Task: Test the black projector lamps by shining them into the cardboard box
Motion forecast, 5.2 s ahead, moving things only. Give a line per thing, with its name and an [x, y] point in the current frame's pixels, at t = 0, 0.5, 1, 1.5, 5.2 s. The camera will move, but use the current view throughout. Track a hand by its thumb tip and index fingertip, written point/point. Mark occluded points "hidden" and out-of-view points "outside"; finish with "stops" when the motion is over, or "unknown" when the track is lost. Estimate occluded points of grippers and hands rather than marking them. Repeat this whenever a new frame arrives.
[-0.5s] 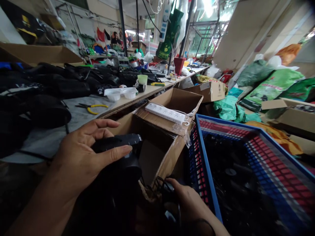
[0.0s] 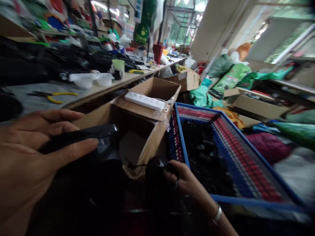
black projector lamp with bracket and cord: [96, 164] [189, 202] outside outside hidden
right hand: [166, 174]/[164, 170] outside outside outside [251, 156]/[249, 152]

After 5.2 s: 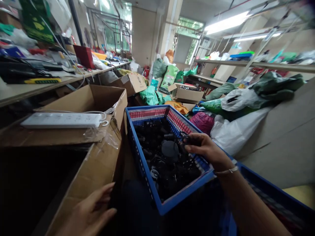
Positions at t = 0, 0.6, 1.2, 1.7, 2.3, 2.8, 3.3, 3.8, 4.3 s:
black projector lamp with bracket and cord: [170, 154] [149, 217] [107, 180] outside [27, 155] [31, 158] [35, 152] [29, 150] [26, 150]
left hand: [117, 208]/[117, 181] outside/[131, 199] unknown
right hand: [185, 148]/[184, 143] outside/[155, 170] [114, 170]/[111, 157] [104, 142]/[109, 146] [76, 110]/[77, 114] [77, 110]/[78, 114] [77, 114]/[79, 118] stops

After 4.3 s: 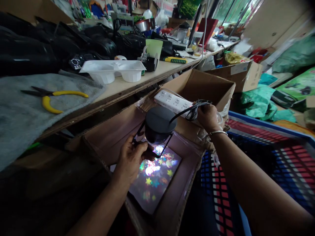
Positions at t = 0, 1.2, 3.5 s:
black projector lamp with bracket and cord: [159, 125] [162, 127] [168, 131]

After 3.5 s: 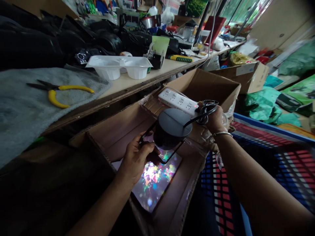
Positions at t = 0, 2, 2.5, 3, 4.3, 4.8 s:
black projector lamp with bracket and cord: [172, 130] hidden hidden outside [221, 197] [167, 133]

